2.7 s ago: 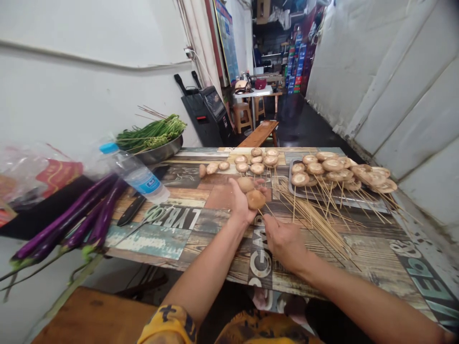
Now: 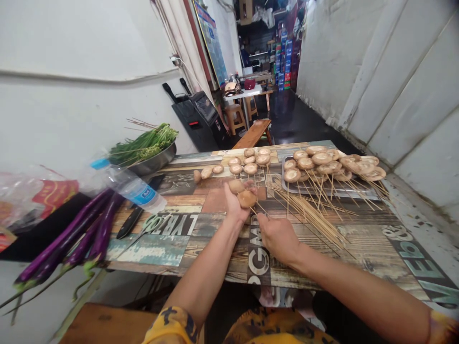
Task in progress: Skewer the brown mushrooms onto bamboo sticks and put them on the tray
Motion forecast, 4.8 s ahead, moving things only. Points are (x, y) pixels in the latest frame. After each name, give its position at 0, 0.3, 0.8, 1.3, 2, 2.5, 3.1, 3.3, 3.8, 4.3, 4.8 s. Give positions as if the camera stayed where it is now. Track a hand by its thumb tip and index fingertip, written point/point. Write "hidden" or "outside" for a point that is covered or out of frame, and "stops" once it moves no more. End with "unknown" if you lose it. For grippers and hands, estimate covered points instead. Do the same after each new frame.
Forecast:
skewer with two brown mushrooms: (244, 195) (250, 196) (245, 192) (239, 204) (242, 210) stops
large round brown mushroom: (197, 177) (197, 177) (197, 177) (190, 175) (202, 174) (237, 173) (230, 175) (231, 175) (242, 179) (251, 181) (251, 182)
bamboo stick: hidden hidden hidden hidden hidden hidden (313, 213) (282, 194) (267, 193) (274, 193) (273, 194)
left hand: (226, 183)/(241, 182) (234, 182)/(249, 183) (225, 180)/(244, 178) (204, 178)/(189, 170) (205, 175)/(202, 170) (233, 172)/(236, 167) (231, 172)/(233, 168) (230, 171)/(233, 168) (244, 176)/(245, 172) (253, 194)/(256, 171) (255, 190)/(257, 174)
right hand: (268, 228)/(261, 227) (264, 221)/(261, 222) (262, 216)/(264, 221) (264, 225)/(259, 225) (294, 200)/(295, 204) (316, 223)/(310, 227) (326, 231)/(325, 234) (291, 208)/(282, 200) (272, 203)/(266, 196) (276, 199)/(269, 195) (275, 200)/(269, 195)

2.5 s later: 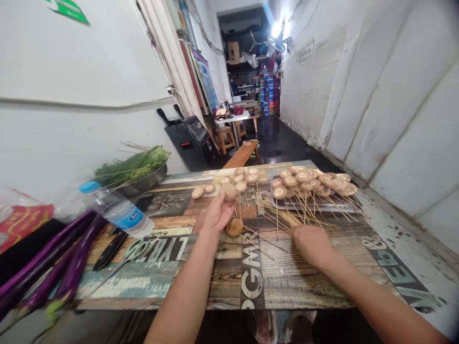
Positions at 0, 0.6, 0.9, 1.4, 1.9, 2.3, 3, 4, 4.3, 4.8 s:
large round brown mushroom: (229, 192) (226, 193) (227, 193) (236, 197) (244, 199) (243, 200) (244, 199) (255, 206) (238, 197) (232, 196)
bamboo stick: hidden (300, 227) (270, 210) (257, 209) (264, 209) (263, 210) (264, 209) (277, 214) (258, 212) (251, 216)
left hand: (225, 190)/(228, 186) (223, 191)/(225, 187) (222, 190)/(225, 186) (235, 194)/(237, 190) (245, 211)/(247, 190) (246, 207)/(248, 192) (246, 208)/(248, 192) (254, 209)/(258, 196) (233, 193)/(239, 189) (225, 193)/(229, 186)
right hand: (304, 236)/(299, 241) (312, 243)/(312, 246) (279, 222)/(271, 215) (263, 219)/(256, 213) (265, 215)/(259, 211) (265, 216)/(260, 212) (266, 216)/(260, 212) (266, 209)/(265, 207) (263, 220)/(257, 212) (260, 228)/(252, 221)

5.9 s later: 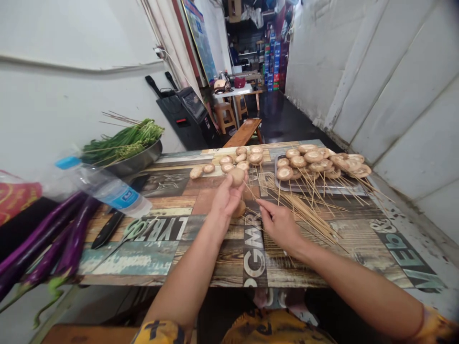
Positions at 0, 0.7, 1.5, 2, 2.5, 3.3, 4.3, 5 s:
large round brown mushroom: (236, 177) (233, 180) (251, 185) (249, 181) (230, 174) (233, 175) (243, 180) (257, 186)
bamboo stick: (255, 198) (253, 205) (265, 198) (263, 195) (253, 198) (260, 191) (262, 192) (267, 199)
bamboo stick: hidden hidden hidden hidden hidden (308, 227) (265, 200) (266, 205)
left hand: (231, 175)/(234, 166) (228, 173)/(232, 169) (245, 176)/(258, 176) (244, 178)/(249, 171) (224, 171)/(234, 166) (224, 171)/(233, 166) (240, 174)/(245, 171) (258, 179)/(264, 179)
right hand: (262, 209)/(253, 201) (259, 213)/(252, 215) (261, 196)/(257, 204) (264, 195)/(260, 201) (287, 208)/(283, 212) (287, 210)/(288, 212) (264, 201)/(260, 203) (266, 198)/(262, 205)

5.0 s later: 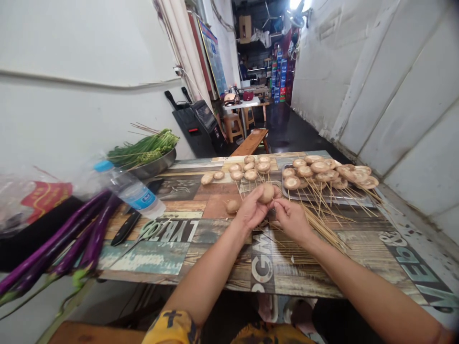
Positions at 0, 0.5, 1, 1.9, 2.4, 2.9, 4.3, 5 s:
large round brown mushroom: (266, 193) (263, 196) (262, 199) (255, 208) (255, 209) (255, 208) (253, 206) (256, 201)
oval tan mushroom: (207, 179) (208, 177) (205, 175) (234, 180) (234, 179) (236, 180) (240, 182) (244, 182)
bamboo stick: (275, 206) (273, 209) (271, 212) (264, 220) (264, 220) (264, 220) (262, 219) (265, 213)
left hand: (267, 187)/(273, 187) (213, 179)/(206, 170) (207, 173)/(211, 170) (229, 177)/(232, 173) (228, 177)/(231, 172) (232, 177)/(234, 171) (236, 177)/(239, 172) (238, 175)/(246, 175)
right hand: (275, 204)/(270, 212) (274, 208)/(268, 214) (272, 211)/(263, 216) (267, 218)/(259, 223) (267, 218)/(259, 224) (266, 218)/(260, 224) (264, 218)/(259, 225) (267, 212)/(262, 219)

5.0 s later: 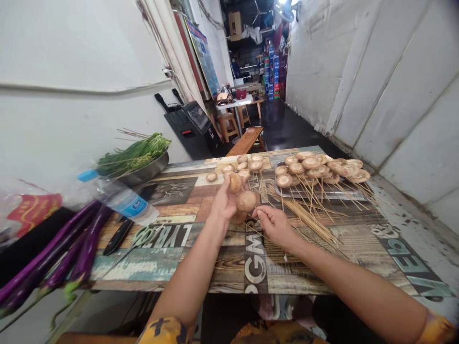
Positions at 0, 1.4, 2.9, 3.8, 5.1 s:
large round brown mushroom: (247, 202) (252, 198) (243, 191) (235, 190) (232, 190)
oval tan mushroom: (235, 183) (244, 181) (234, 177) (225, 178) (220, 181)
bamboo stick: (256, 213) (262, 209) (261, 199) (253, 202) (251, 203)
bamboo stick: hidden hidden (286, 237) (267, 206) (251, 213)
left hand: (228, 176)/(237, 175) (236, 178)/(250, 175) (227, 175)/(235, 171) (223, 179)/(230, 174) (217, 180)/(224, 174)
right hand: (258, 212)/(254, 219) (261, 205)/(257, 214) (274, 216)/(280, 221) (265, 204)/(263, 205) (260, 222)/(251, 217)

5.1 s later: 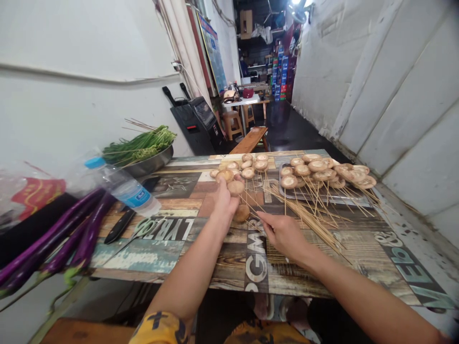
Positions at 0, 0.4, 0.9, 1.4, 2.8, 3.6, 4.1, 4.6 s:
large round brown mushroom: (236, 187) (237, 187) (242, 188) (246, 190) (248, 195) (247, 195) (252, 197) (244, 194)
oval tan mushroom: (225, 178) (225, 176) (230, 176) (234, 177) (237, 178) (238, 179) (242, 182) (233, 179)
left hand: (222, 176)/(229, 171) (222, 176)/(230, 171) (226, 177)/(235, 173) (231, 177)/(239, 174) (226, 178)/(242, 172) (224, 179)/(237, 174) (230, 180)/(246, 180) (221, 179)/(236, 176)
right hand: (263, 221)/(255, 215) (263, 221)/(254, 215) (263, 221)/(255, 213) (263, 220)/(255, 212) (261, 218)/(254, 205) (263, 223)/(256, 213) (262, 217)/(259, 219) (263, 226)/(256, 222)

